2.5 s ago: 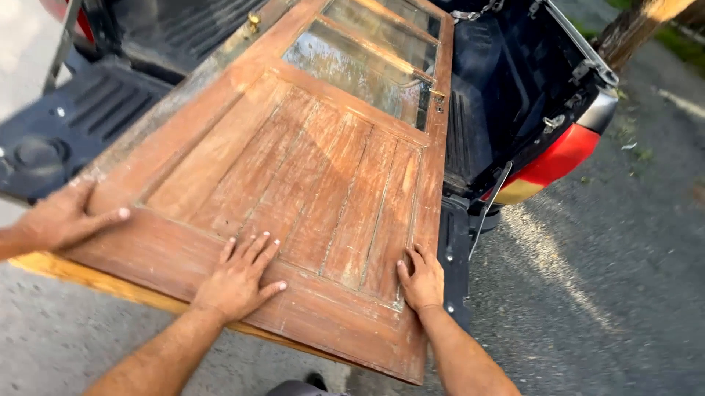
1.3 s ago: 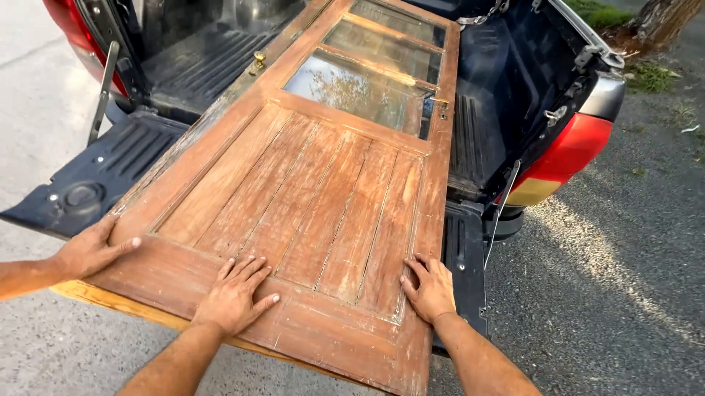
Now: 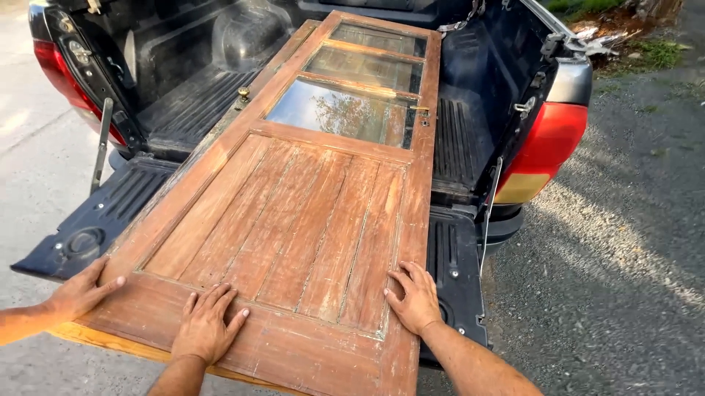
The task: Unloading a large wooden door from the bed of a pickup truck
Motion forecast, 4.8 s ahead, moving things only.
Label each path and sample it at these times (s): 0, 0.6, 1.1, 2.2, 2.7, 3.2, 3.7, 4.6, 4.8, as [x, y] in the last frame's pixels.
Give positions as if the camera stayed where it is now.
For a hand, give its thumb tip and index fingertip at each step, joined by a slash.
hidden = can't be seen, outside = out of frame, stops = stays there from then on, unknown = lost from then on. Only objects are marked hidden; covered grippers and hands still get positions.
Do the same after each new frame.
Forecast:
brown wooden door with glass panes: [317, 165] [330, 167] [316, 168] [291, 180] stops

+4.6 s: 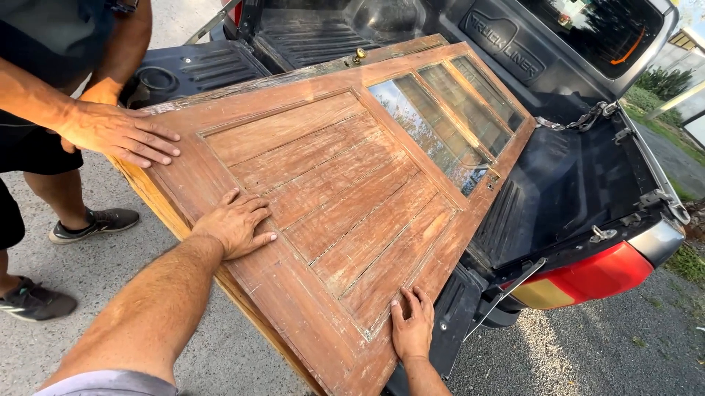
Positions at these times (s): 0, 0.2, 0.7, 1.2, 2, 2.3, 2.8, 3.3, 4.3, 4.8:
left hand: [275, 236]/[269, 214] [276, 236]/[269, 213] [275, 235]/[269, 213] [274, 236]/[268, 214] [538, 362]/[601, 318] [340, 88]/[364, 33] [335, 111]/[333, 53] [531, 157]/[560, 69] [293, 255]/[289, 222] [291, 250]/[285, 219]

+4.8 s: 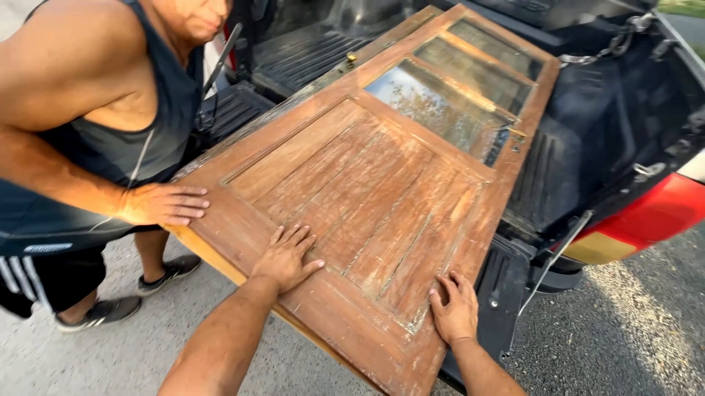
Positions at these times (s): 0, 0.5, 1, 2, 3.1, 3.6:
brown wooden door with glass panes: [399, 152] [409, 147] [412, 156] [410, 163] stops
left hand: [324, 262]/[314, 234] [320, 258]/[312, 231] [360, 334]/[357, 302] outside outside outside

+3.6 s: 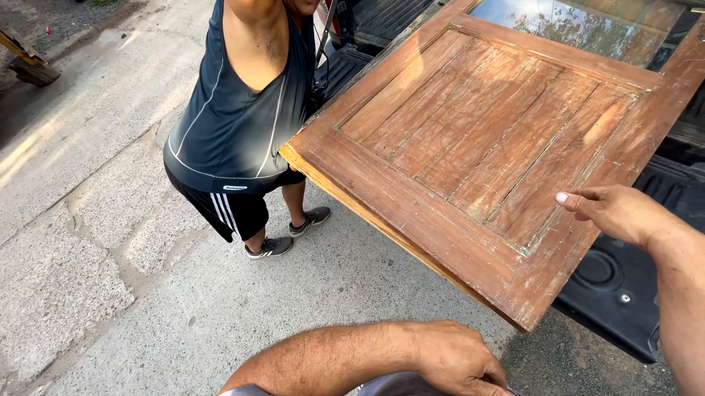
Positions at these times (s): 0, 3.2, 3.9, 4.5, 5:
brown wooden door with glass panes: [529, 75] [529, 75] [520, 70] [522, 70] [493, 84]
left hand: outside/[500, 394] [452, 350]/[455, 326] [450, 346]/[453, 311] [406, 204]/[400, 178] [406, 205]/[399, 178]
right hand: [558, 197]/[562, 200] [521, 335]/[523, 311] [491, 273]/[511, 256] [499, 261]/[531, 245] [497, 259]/[527, 244]

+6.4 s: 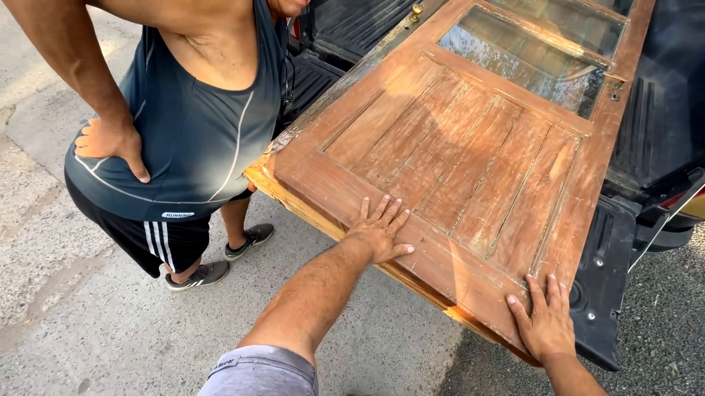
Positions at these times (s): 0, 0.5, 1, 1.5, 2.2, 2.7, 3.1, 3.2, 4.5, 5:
brown wooden door with glass panes: [492, 107] [498, 108] [500, 106] [503, 108] [510, 108] [515, 108] [519, 113] [517, 114] [506, 116] [511, 109]

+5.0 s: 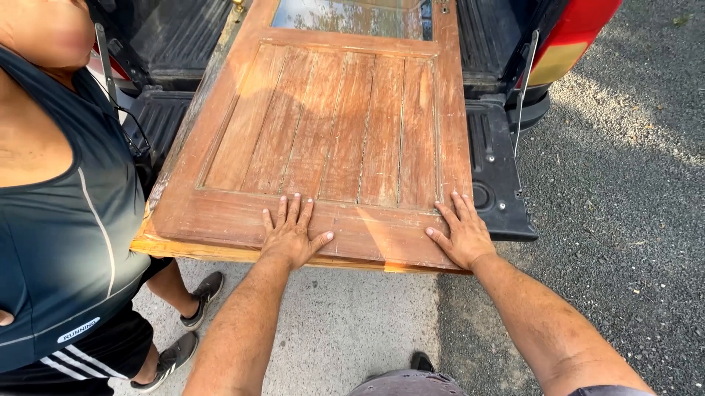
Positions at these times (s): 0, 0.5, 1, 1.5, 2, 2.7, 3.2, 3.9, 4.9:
brown wooden door with glass panes: [344, 66] [344, 65] [344, 66] [344, 66] [343, 66] [321, 78] [325, 75] [331, 70] [342, 72]

